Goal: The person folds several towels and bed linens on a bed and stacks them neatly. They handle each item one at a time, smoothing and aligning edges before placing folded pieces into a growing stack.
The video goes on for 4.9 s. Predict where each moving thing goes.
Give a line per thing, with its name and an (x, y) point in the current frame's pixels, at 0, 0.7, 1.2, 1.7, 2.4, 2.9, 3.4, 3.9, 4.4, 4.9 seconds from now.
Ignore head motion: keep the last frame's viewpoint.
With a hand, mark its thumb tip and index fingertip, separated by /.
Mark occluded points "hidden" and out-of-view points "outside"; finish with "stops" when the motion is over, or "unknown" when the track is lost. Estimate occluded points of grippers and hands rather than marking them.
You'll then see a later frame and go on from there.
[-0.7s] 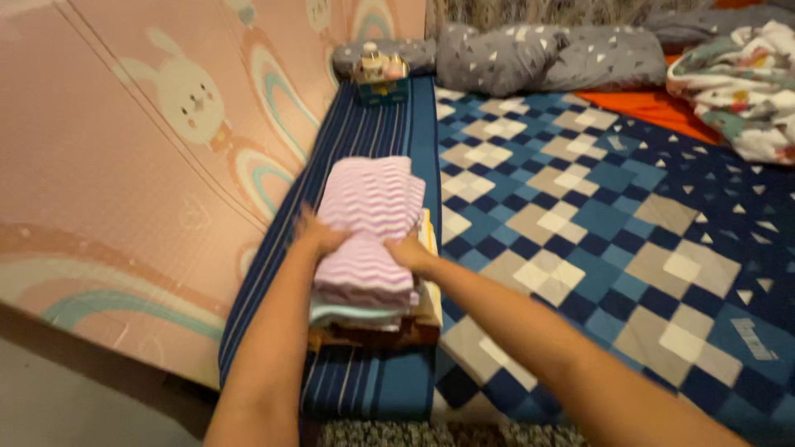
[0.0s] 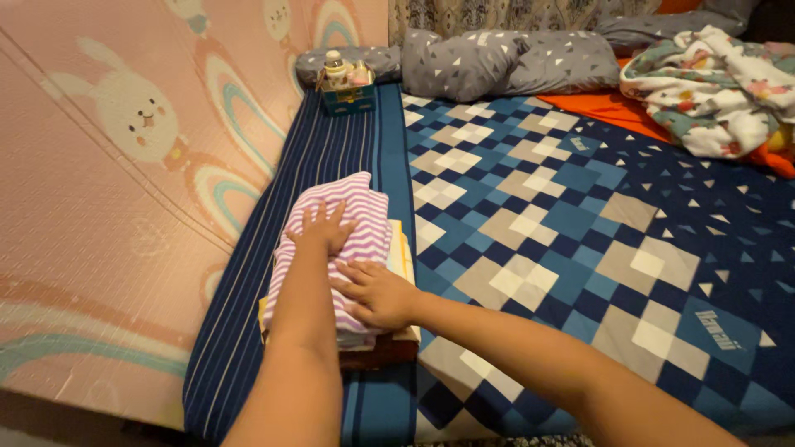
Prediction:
stack of folded linens topped with a pink zigzag towel: (338, 263) (338, 263) (333, 265) (360, 260) (450, 264) (450, 264) (452, 267) (450, 261) (455, 273) (455, 273)
left hand: (355, 221)/(342, 202) (330, 274)/(276, 249) (267, 242)/(295, 246) (319, 248)/(349, 266) (390, 253)/(382, 258) (431, 208)/(426, 191) (421, 226)/(413, 216) (410, 274)/(403, 271) (390, 209)/(375, 188) (439, 252)/(425, 225)
right hand: (354, 306)/(334, 277) (317, 226)/(316, 208) (384, 236)/(402, 245) (403, 261)/(389, 271) (494, 244)/(497, 234) (437, 210)/(432, 195) (470, 210)/(468, 201) (496, 278)/(492, 260) (475, 186)/(480, 169) (447, 235)/(445, 216)

